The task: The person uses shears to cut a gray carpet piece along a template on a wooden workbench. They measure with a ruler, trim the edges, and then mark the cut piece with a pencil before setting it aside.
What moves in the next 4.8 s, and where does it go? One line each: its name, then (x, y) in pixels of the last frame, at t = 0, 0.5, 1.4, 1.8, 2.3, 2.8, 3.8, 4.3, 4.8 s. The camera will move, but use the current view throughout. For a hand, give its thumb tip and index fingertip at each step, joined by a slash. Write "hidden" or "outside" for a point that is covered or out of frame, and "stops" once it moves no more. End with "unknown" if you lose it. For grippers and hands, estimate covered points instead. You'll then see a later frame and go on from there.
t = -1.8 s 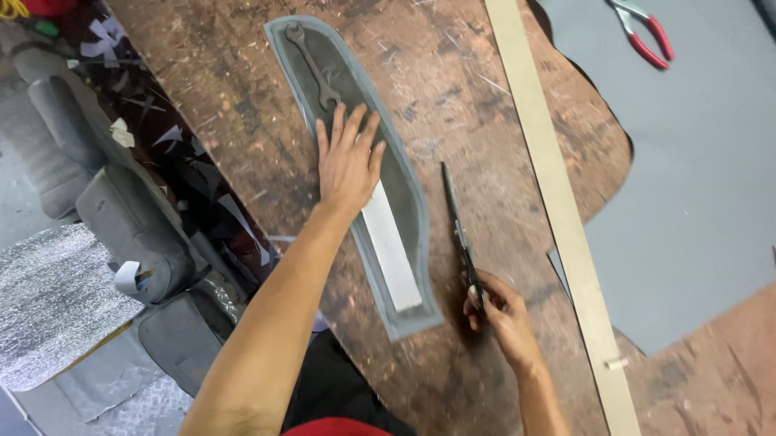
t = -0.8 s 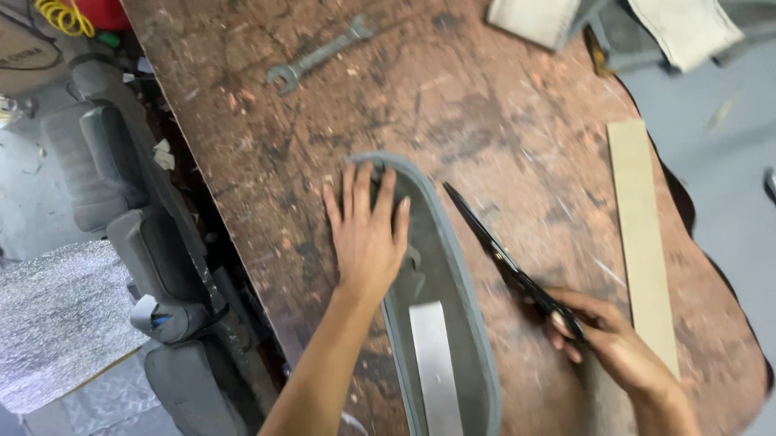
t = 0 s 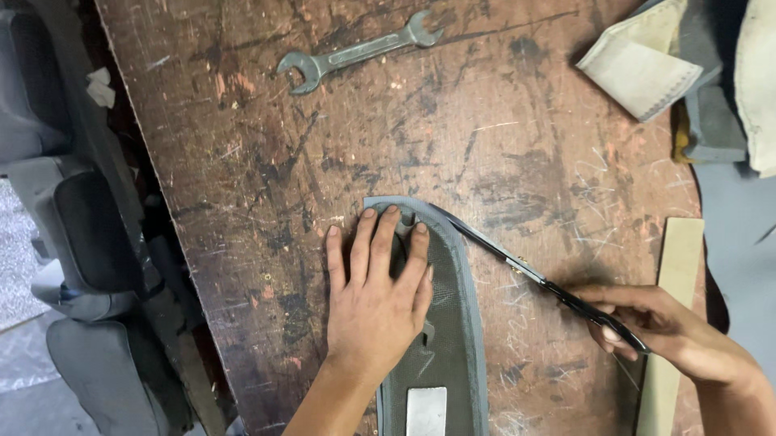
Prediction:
black tailor's shears: (536, 279) (537, 275) (551, 250) (558, 234) (553, 222) (538, 215) (584, 255) outside outside
left hand: (429, 274)/(419, 229) (427, 274)/(418, 231) (431, 273)/(411, 228) (432, 272)/(408, 226) (433, 273)/(406, 227) (407, 281)/(401, 230) (400, 279)/(400, 230) (442, 304)/(437, 249) (458, 396)/(480, 348)
right hand: (614, 333)/(570, 290) (611, 333)/(582, 295) (635, 296)/(596, 260) (651, 270)/(608, 240) (645, 245)/(604, 217) (644, 235)/(589, 207) (656, 329)/(634, 291) outside outside

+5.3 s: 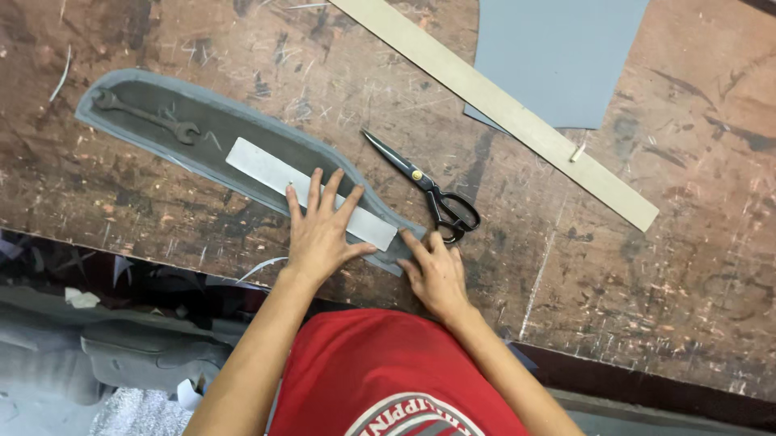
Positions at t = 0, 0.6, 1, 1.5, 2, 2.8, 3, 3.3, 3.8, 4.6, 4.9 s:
dark open-end wrench: (145, 116) (145, 116) (145, 116) (133, 107) (126, 113) (193, 18) (175, 19) stops
short metal ruler: (303, 189) (303, 189) (303, 189) (296, 196) (269, 200) (473, 250) (467, 246) (485, 231) stops
dark fabric template: (255, 151) (255, 151) (255, 151) (255, 151) (255, 151) (255, 151) (255, 151) (219, 144) (253, 119) outside outside
curved gray vinyl piece: (267, 124) (267, 124) (267, 124) (267, 124) (267, 124) (267, 124) (267, 124) (267, 124) (267, 124) (250, 181) (257, 178)
small white chalk pencil: (578, 153) (578, 153) (578, 153) (578, 153) (578, 153) (578, 153) (578, 153) (578, 153) (564, 172) (505, 246) (464, 251)
left hand: (373, 250)/(359, 187) (371, 249)/(397, 222) (369, 258)/(389, 245) (210, 156)/(209, 129) (149, 147)/(156, 114) (183, 23)/(188, 4) (219, 68)/(211, 21) (244, 147)/(230, 101) (241, 81)/(248, 74) (369, 229)/(359, 191) (360, 259)/(343, 209)
right hand: (403, 261)/(405, 229) (465, 243)/(472, 223) (436, 238)/(441, 210) (375, 243)/(387, 214) (324, 241)/(335, 229) (462, 295)/(472, 299) (456, 292)/(468, 294) (505, 230)/(519, 226) (548, 182)/(546, 182) (480, 246)/(471, 232) (454, 246)/(440, 232)

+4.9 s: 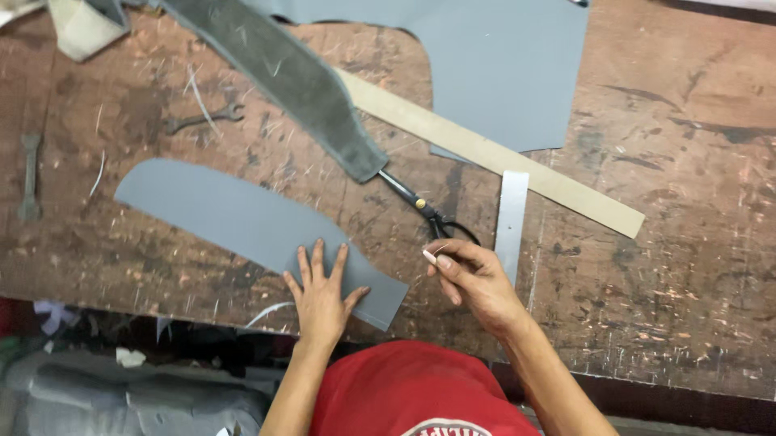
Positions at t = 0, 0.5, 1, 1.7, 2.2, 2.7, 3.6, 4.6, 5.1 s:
curved gray vinyl piece: (258, 228) (237, 228) (207, 233) (204, 253) stops
small white chalk pencil: (430, 257) (375, 301) (325, 314) (308, 299) (310, 295) (312, 299) (327, 317) (363, 327) (330, 310)
left hand: (364, 292)/(341, 246) (357, 321)/(319, 271) (348, 326)/(308, 273) (343, 322)/(303, 269) (343, 320)/(302, 268) (343, 318)/(300, 266) (350, 328)/(305, 275) (349, 322)/(301, 266) (351, 325)/(292, 276)
right hand: (440, 262)/(427, 252) (394, 293)/(394, 303) (347, 309)/(349, 304) (337, 293)/(333, 291) (331, 287)/(326, 284) (338, 284)/(333, 282) (351, 304)/(348, 299) (383, 304)/(384, 303) (345, 289)/(346, 279)

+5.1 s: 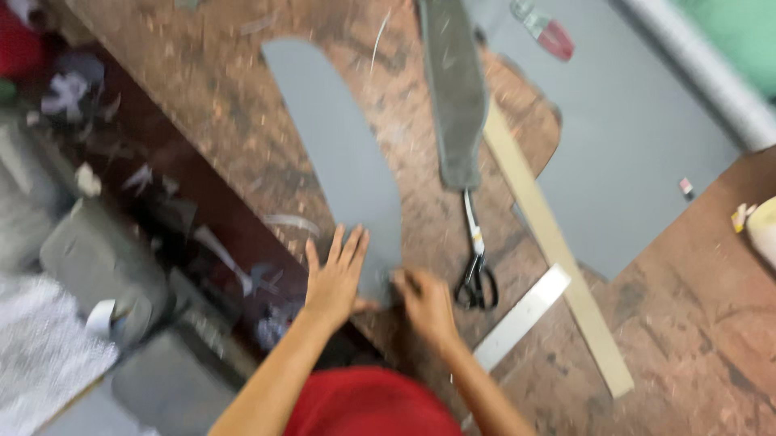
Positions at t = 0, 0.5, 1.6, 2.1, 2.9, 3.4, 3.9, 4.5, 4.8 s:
small white chalk pencil: (392, 279) (368, 251) (373, 242) (394, 253) hidden hidden hidden hidden (397, 254)
right hand: (398, 275)/(401, 269) (373, 252)/(372, 248) (376, 243)/(376, 236) (397, 253)/(399, 251) (403, 284)/(395, 264) (374, 288)/(373, 246) (383, 287)/(372, 252) (381, 299)/(377, 255) (394, 262)/(391, 243)

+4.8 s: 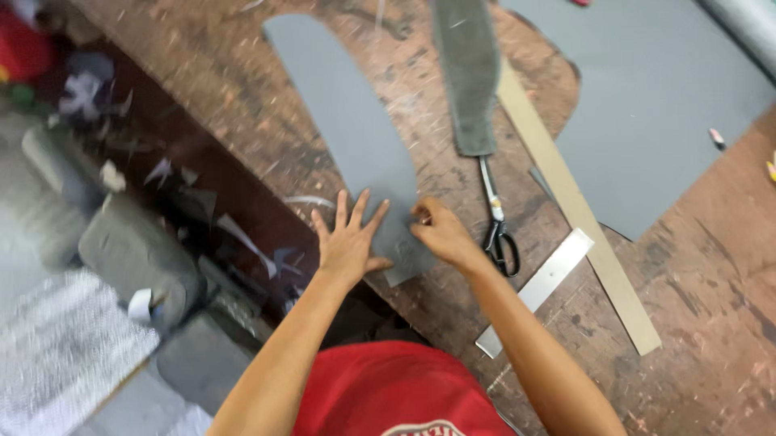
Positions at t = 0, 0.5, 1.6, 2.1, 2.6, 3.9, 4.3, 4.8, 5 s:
curved gray vinyl piece: (355, 133) (355, 133) (355, 133) (355, 133) (355, 133) (355, 133) (377, 168) outside outside
small white chalk pencil: (415, 218) (388, 222) hidden (413, 224) hidden (511, 365) hidden hidden hidden
left hand: (387, 269)/(382, 202) (382, 266)/(381, 201) (383, 268)/(377, 198) (389, 265)/(372, 193) (387, 265)/(372, 193) (350, 209)/(335, 155) (360, 189)/(361, 139) outside outside
right hand: (412, 227)/(408, 209) (392, 218)/(393, 215) (400, 214)/(396, 211) (416, 220)/(420, 215) (395, 229)/(390, 227) (473, 312)/(457, 302) (463, 308)/(456, 293) (442, 271)/(444, 264) (448, 265)/(449, 260)

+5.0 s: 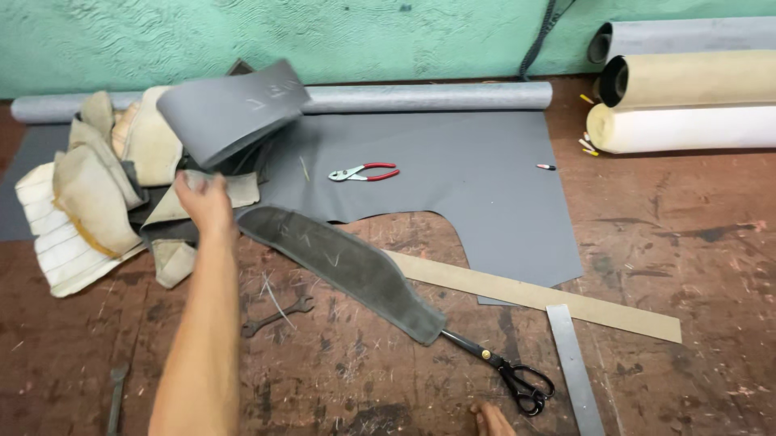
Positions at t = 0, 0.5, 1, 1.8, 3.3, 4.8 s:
black tailor's shears: (492, 358) (492, 358) (480, 387) (474, 377) (480, 183) (480, 183)
dark open-end wrench: (276, 316) (285, 312) (288, 334) hidden (406, 153) hidden
short metal ruler: (575, 371) (575, 371) (575, 371) (575, 371) (552, 322) (390, 123)
dark fabric template: (342, 265) (342, 265) (342, 265) (341, 243) (317, 284) (345, 53)
left hand: (226, 180)/(186, 169) (280, 316)/(266, 296) (280, 343)/(275, 335) (345, 265)/(342, 255) (340, 310)/(317, 265) (316, 246)/(302, 231)
right hand: (474, 397)/(471, 393) (479, 389)/(493, 361) (474, 397)/(481, 390) (478, 398)/(489, 379) (554, 308)/(554, 299) (403, 128)/(403, 123)

